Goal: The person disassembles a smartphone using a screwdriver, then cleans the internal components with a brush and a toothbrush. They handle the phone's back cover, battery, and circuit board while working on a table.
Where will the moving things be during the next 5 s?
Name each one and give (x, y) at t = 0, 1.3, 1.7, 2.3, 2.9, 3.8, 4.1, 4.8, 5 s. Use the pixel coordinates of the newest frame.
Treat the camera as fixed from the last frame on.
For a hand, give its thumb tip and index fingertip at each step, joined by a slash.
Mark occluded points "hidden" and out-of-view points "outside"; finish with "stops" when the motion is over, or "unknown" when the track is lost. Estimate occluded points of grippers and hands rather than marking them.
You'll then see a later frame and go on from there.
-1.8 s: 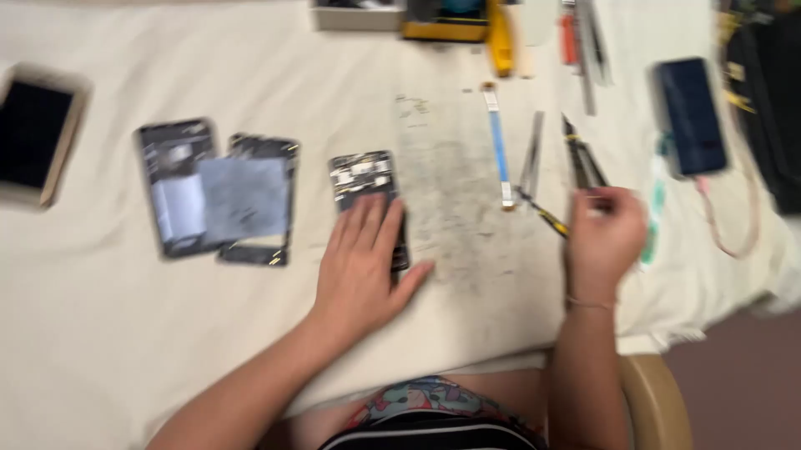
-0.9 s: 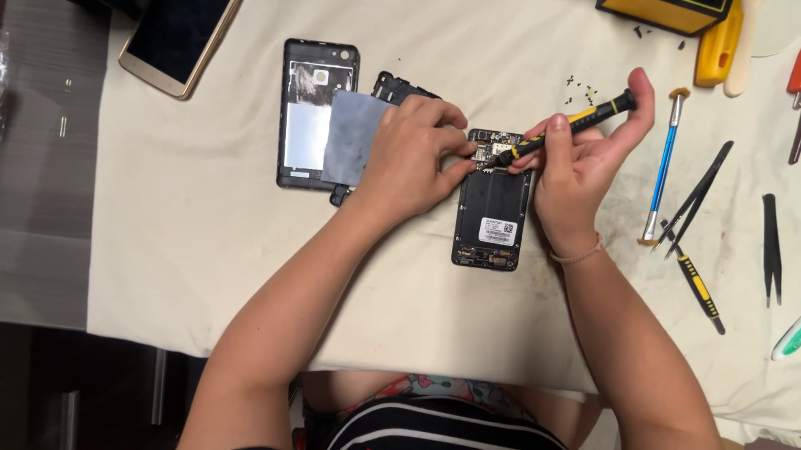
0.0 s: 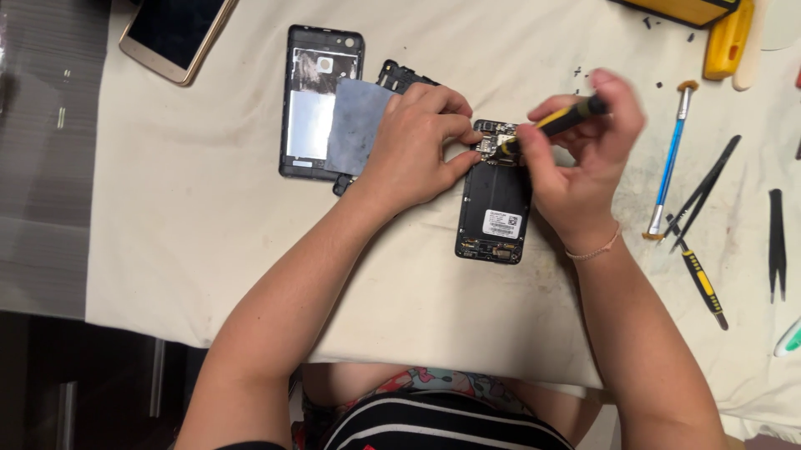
black and yellow precision screwdriver: (553, 124) (508, 150) (499, 121) (538, 148) (530, 143) (535, 121) (542, 110) stops
left hand: (479, 157)/(473, 144) (483, 168)/(513, 126) (490, 156)/(485, 146) (517, 159)/(512, 149) (512, 166)/(495, 149) (477, 144)/(480, 127) (478, 150)/(479, 130) stops
right hand: (526, 125)/(594, 85) (531, 151)/(525, 146) (482, 138)/(511, 102) (513, 132)/(524, 113) (519, 135)/(521, 134) (543, 123)/(538, 88) (558, 112)/(553, 74) (571, 108)/(571, 68) (570, 110)/(565, 70)

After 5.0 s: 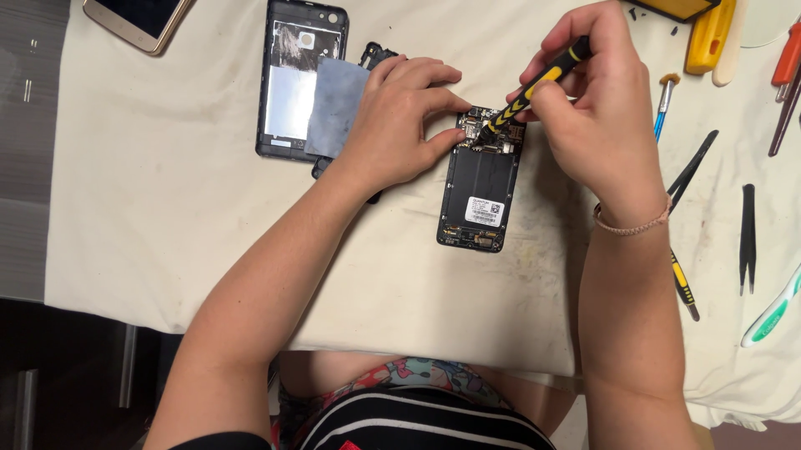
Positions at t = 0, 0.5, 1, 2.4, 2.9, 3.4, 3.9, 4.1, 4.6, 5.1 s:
black and yellow precision screwdriver: (533, 91) (533, 91) (546, 82) (534, 53) (552, 46) (549, 51) (551, 51) (555, 51) (564, 65) (583, 111)
left hand: (464, 136)/(466, 114) (466, 134)/(465, 115) (464, 134)/(470, 130) (446, 74)/(438, 78) (444, 75)/(444, 67) (444, 75)/(440, 75) (443, 77)/(441, 81) (446, 80)/(444, 83) (461, 97)/(459, 99) (459, 100)/(467, 74)
right hand: (557, 91)/(553, 49) (556, 91)/(557, 49) (567, 75)/(579, 35) (562, 31)/(584, 28) (583, 24)/(621, 19) (581, 28)/(617, 24) (581, 30)/(621, 22) (584, 27)/(625, 19) (531, 42)/(628, 11) (561, 98)/(661, 78)

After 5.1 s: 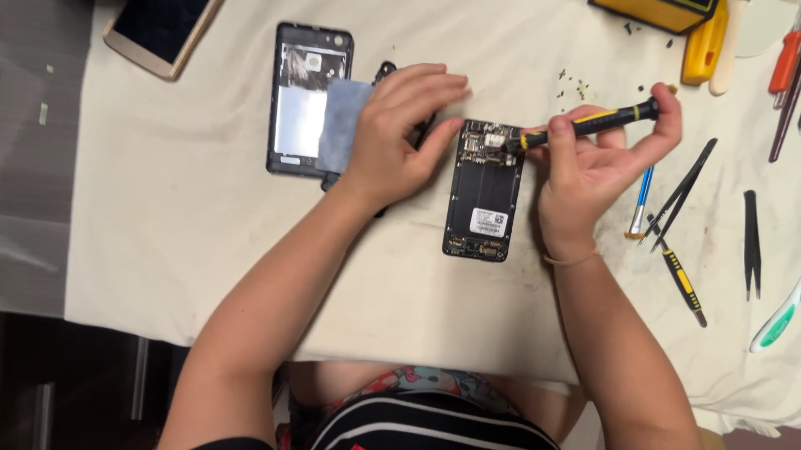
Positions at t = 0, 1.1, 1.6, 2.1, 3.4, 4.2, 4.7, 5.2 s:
black and yellow precision screwdriver: (582, 126) (550, 132) (493, 148) (513, 140) (516, 134) (518, 155) (511, 119) (517, 120)
left hand: (460, 118)/(467, 93) (465, 153)/(466, 154) (466, 159)/(474, 154) (503, 150)/(494, 137) (495, 155)/(483, 148) (493, 166)/(483, 156) (491, 155)/(494, 135) (500, 163)/(493, 140)
right hand: (560, 114)/(656, 94) (518, 127)/(607, 97) (489, 147)/(494, 114) (498, 134)/(524, 110) (478, 144)/(540, 130) (499, 169)/(513, 80) (478, 150)/(524, 110) (490, 138)/(508, 100)

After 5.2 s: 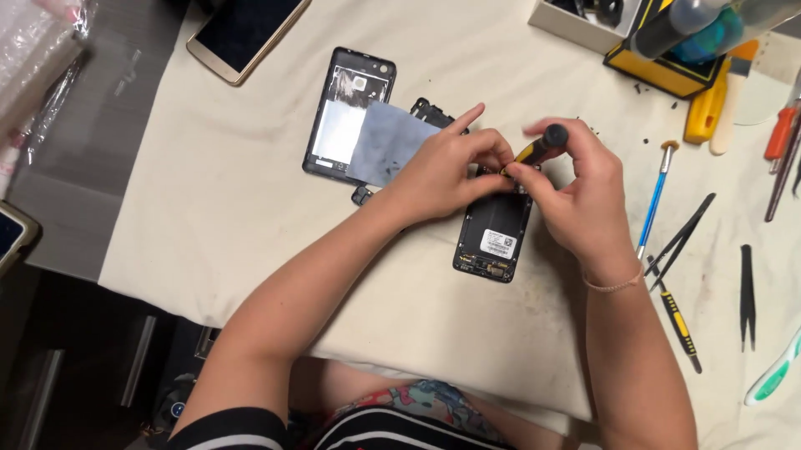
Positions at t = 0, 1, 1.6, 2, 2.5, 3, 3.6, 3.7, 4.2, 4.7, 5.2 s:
black and yellow precision screwdriver: (534, 150) (527, 157) (541, 163) (539, 154) (524, 190) (524, 191) (524, 184) (525, 183) (773, 166) (776, 235) (742, 239)
left hand: (516, 188)/(511, 166) (509, 183)/(500, 172) (507, 183)/(519, 171) (488, 227)/(500, 144) (481, 228)/(494, 151) (490, 219)/(496, 148) (484, 173)/(494, 156) (493, 173)/(494, 157) (495, 172)/(497, 154) (502, 190)/(507, 172) (514, 183)/(499, 186)
right hand: (509, 163)/(529, 132) (489, 177)/(514, 127) (504, 157)/(558, 160) (504, 150)/(541, 161) (497, 194)/(507, 158) (502, 186)/(508, 161) (504, 176)/(518, 153) (505, 176)/(517, 153) (726, 176)/(731, 238) (745, 240)/(738, 265) (699, 224)/(722, 223)

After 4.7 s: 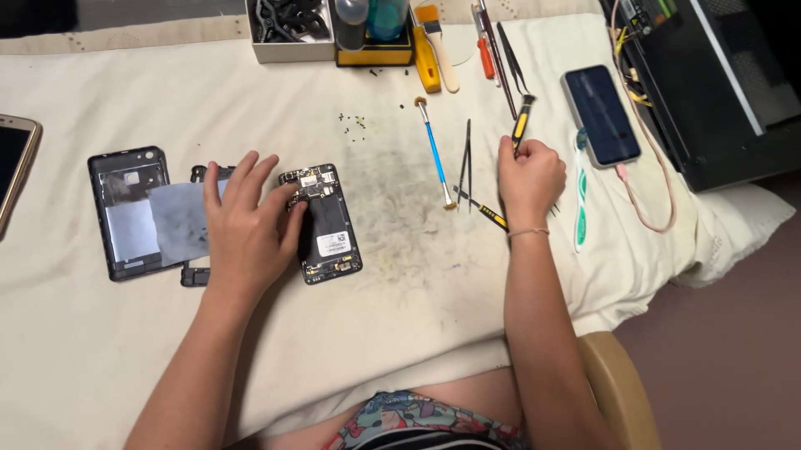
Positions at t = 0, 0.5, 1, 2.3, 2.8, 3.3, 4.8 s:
black and yellow precision screwdriver: (519, 129) (504, 146) stops
blue double-ended brush: (436, 153) (436, 153) (435, 154) (482, 302) (485, 300) (488, 302) (278, 151)
left hand: (302, 203)/(295, 188) (303, 193)/(294, 202) (247, 182)/(236, 178) (317, 291)/(278, 176) (200, 174)/(184, 97) (123, 170)/(88, 115) (300, 199)/(299, 178)
right hand: (508, 143)/(516, 162) (469, 148)/(481, 140) (421, 163)/(433, 137) (452, 301)/(465, 268) (459, 305)/(468, 266) (464, 294)/(468, 270) (274, 167)/(230, 140)

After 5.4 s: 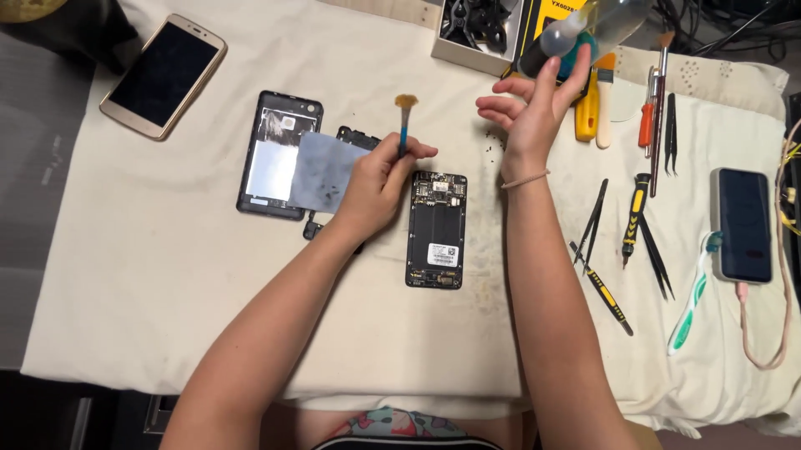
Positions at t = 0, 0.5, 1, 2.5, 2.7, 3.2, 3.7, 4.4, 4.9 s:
blue double-ended brush: (402, 146) (404, 146) (416, 151) (424, 157) stops
needle-tip squeeze bottle with black label: (548, 46) (524, 73) (608, 62) (601, 32) (591, 31) (598, 31) (592, 36) (606, 40) (564, 32)
left hand: (411, 153)/(421, 158) (413, 154)/(429, 149) (419, 160)/(434, 151) (423, 164)/(439, 154) stops
right hand: (560, 59)/(582, 47) (553, 75)/(538, 64) (612, 56)/(691, 26) (594, 22)/outside (587, 18)/outside (594, 15)/outside (578, 24)/outside (591, 30)/outside (547, 60)/outside

